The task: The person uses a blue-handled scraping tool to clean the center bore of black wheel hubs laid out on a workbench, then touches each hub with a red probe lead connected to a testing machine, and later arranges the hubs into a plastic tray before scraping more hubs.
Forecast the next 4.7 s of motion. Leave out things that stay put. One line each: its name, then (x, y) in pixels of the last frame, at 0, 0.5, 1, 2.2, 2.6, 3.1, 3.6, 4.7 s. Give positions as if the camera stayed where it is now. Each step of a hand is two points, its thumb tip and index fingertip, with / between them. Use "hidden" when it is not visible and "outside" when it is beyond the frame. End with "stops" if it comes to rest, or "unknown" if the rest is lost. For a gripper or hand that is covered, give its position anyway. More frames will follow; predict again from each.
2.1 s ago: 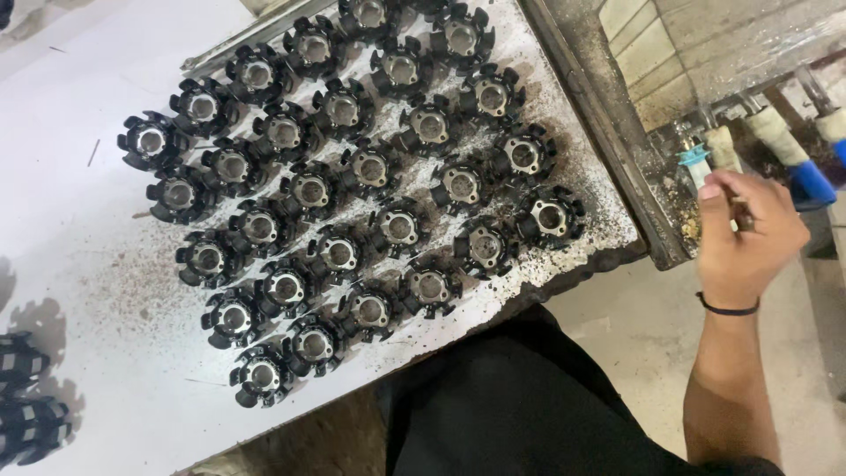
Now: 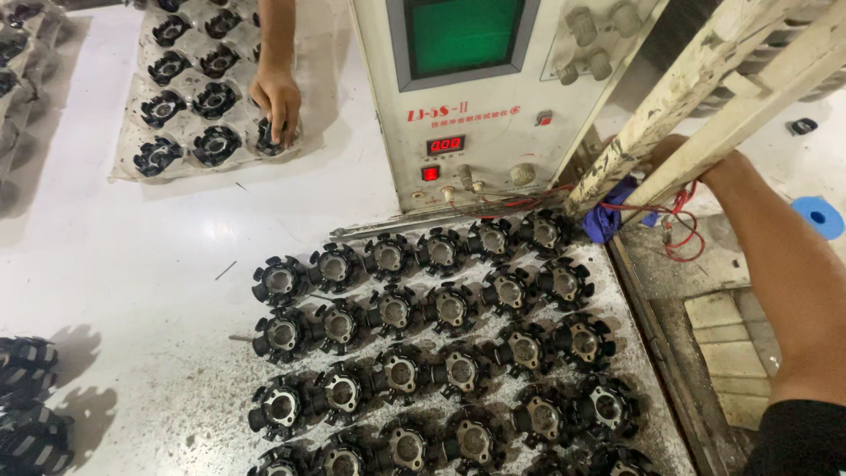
white test probe with red lead: hidden hidden hidden (672, 452) (669, 445) (640, 371) (627, 307) (616, 262)
right hand: (631, 140)/(629, 137) (781, 27)/(782, 18) outside (644, 453)/(645, 445) (642, 444)/(642, 427) (625, 368)/(626, 357) (611, 309)/(610, 303) (602, 262)/(604, 255)

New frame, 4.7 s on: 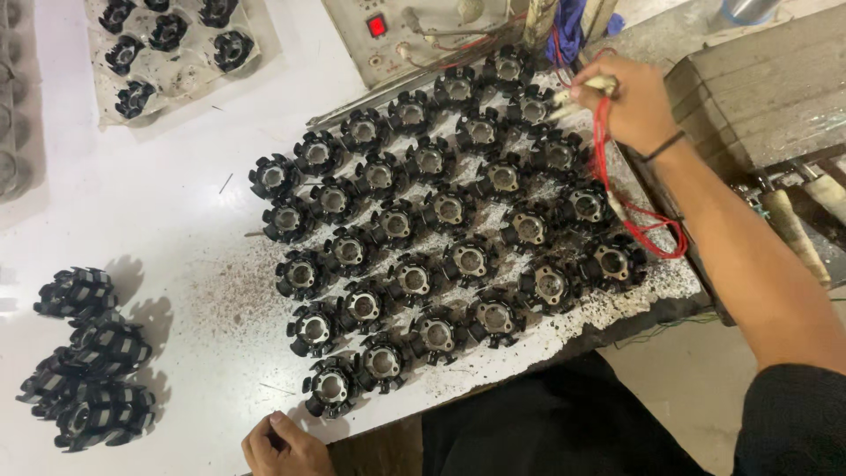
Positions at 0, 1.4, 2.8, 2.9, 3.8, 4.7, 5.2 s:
white test probe with red lead: (588, 90) (487, 60) (537, 151) (552, 170) (593, 278) (530, 262) (505, 229)
right hand: (574, 94)/(576, 88) (469, 61)/(474, 54) (524, 156)/(527, 148) (540, 176)/(541, 167) (584, 277)/(586, 269) (516, 269)/(512, 258) (492, 239)/(489, 227)

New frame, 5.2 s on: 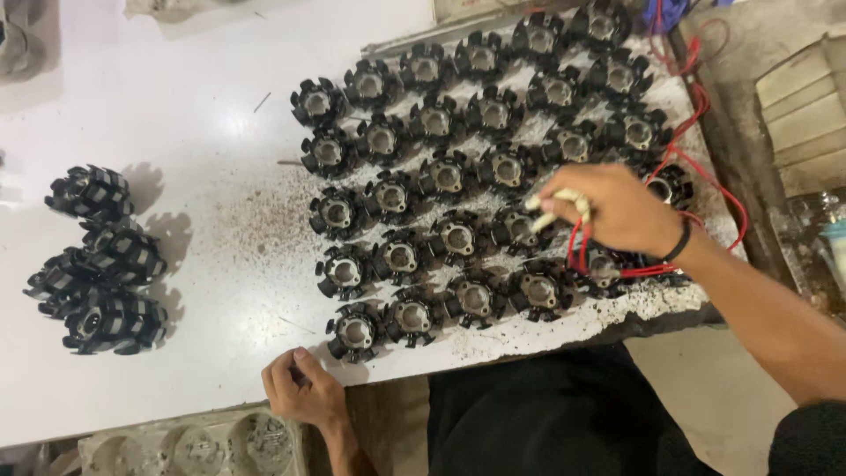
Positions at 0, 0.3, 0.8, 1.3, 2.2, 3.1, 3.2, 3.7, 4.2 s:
white test probe with red lead: (563, 201) (545, 147) (529, 86) (522, 28) (454, 46) (484, 149) (479, 152) (504, 213) (525, 284)
right hand: (547, 210)/(546, 196) (531, 149)/(533, 142) (518, 88)/(524, 79) (510, 30)/(516, 22) (446, 56)/(450, 49) (473, 155)/(475, 147) (465, 152)/(468, 146) (491, 221)/(493, 212) (510, 290)/(507, 278)

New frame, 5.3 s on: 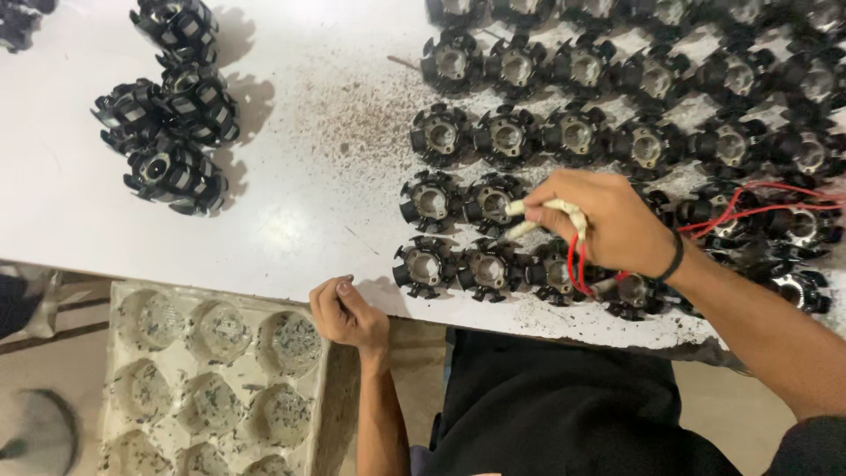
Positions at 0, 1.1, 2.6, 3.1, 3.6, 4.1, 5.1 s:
white test probe with red lead: (551, 212) (569, 67) outside outside (483, 35) (476, 57) (455, 185)
right hand: (528, 221)/(528, 210) (550, 78)/(553, 68) outside outside (471, 39)/(477, 30) (459, 57)/(465, 50) (438, 183)/(447, 175)

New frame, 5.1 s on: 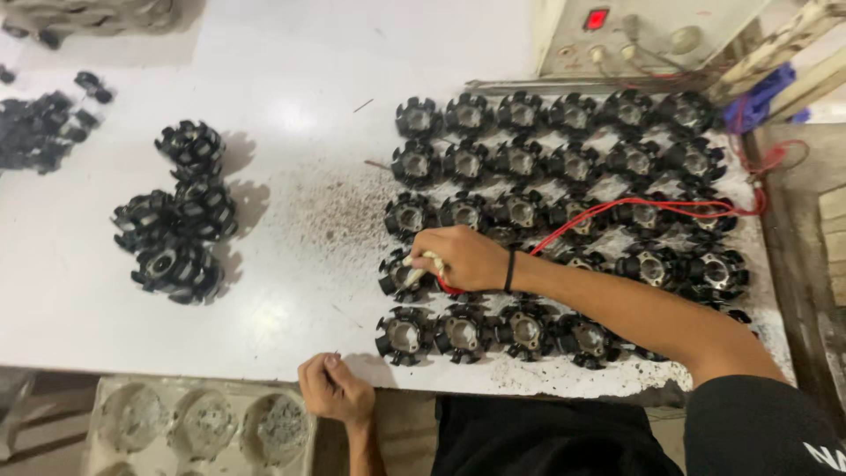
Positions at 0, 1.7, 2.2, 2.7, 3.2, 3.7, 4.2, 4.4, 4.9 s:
clear plastic tray: (205, 431) (205, 431) (205, 431) (205, 431) (205, 431) (205, 431) (205, 431) (205, 431) outside
black notched hub: (418, 119) (418, 119) (418, 119) (418, 119) (414, 121) (412, 164) (399, 208) (400, 198) (400, 174)
black notched hub: (415, 163) (415, 163) (415, 163) (415, 163) (415, 163) (409, 175) (396, 219) (398, 210) (401, 187)
black notched hub: (410, 216) (410, 216) (410, 216) (410, 216) (410, 216) (410, 216) (400, 228) (399, 220) (402, 198)
thin solder wire: hidden hidden hidden (343, 323) (328, 307) stops
right hand: (411, 262)/(418, 255) outside (552, 240)/(525, 234) (337, 262)/(335, 264) (398, 148)/(414, 112) (428, 199)/(424, 171) (431, 244)/(419, 211) (429, 231)/(417, 198) (428, 214)/(421, 169)

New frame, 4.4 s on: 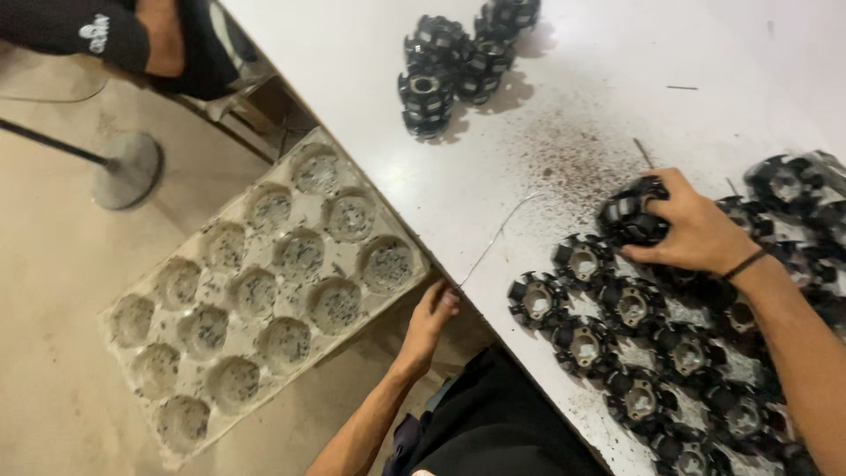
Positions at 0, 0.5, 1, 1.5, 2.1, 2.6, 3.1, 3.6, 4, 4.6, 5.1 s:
clear plastic tray: (254, 291) (255, 289) (239, 292) (112, 227) (201, 251) (415, 243) (428, 217) stops
black notched hub: (640, 205) (652, 183) (471, 260) (403, 298) (535, 322) (695, 150) (624, 197) (558, 99) (533, 89) stops
black notched hub: (631, 214) (643, 194) (462, 269) (402, 302) (528, 330) (665, 164) (612, 207) (566, 149) stops
black notched hub: (620, 222) (631, 203) (453, 278) (400, 306) (520, 340) (639, 177) (604, 214) (610, 209) stops
black notched hub: (583, 263) (583, 263) (583, 263) (583, 263) (583, 263) (577, 267) (571, 271) (566, 275) (477, 111) (470, 123) (470, 123)
black notched hub: (537, 301) (537, 301) (537, 301) (537, 301) (537, 301) (537, 301) (537, 301) (537, 301) (537, 301) (542, 308) (506, 178)
black notched hub: (780, 184) (780, 184) (780, 184) (780, 184) (780, 184) (780, 184) (780, 184) (780, 184) (780, 190) (728, 226) (695, 245)
black notched hub: (738, 223) (738, 223) (738, 223) (738, 223) (738, 223) (738, 223) (738, 223) (738, 223) (738, 223) (724, 237) (690, 255)
left hand: (446, 294)/(444, 280) (392, 255)/(394, 264) (313, 237)/(322, 248) outside/(1, 228) (395, 312)/(410, 292) (639, 261)/(640, 249) (582, 296)/(588, 273) (618, 292)/(591, 279) (493, 136)/(476, 117) (522, 341)/(524, 311) (523, 200)/(501, 182)
right hand: (628, 252)/(646, 217) (633, 236)/(670, 193) (485, 310)/(472, 272) (432, 324)/(425, 304) (547, 381)/(527, 342) (634, 214)/(669, 174) (609, 246)/(624, 211) (529, 139)/(561, 108) (700, 153)/(718, 148) (681, 246)/(724, 235) (649, 277)/(682, 253)

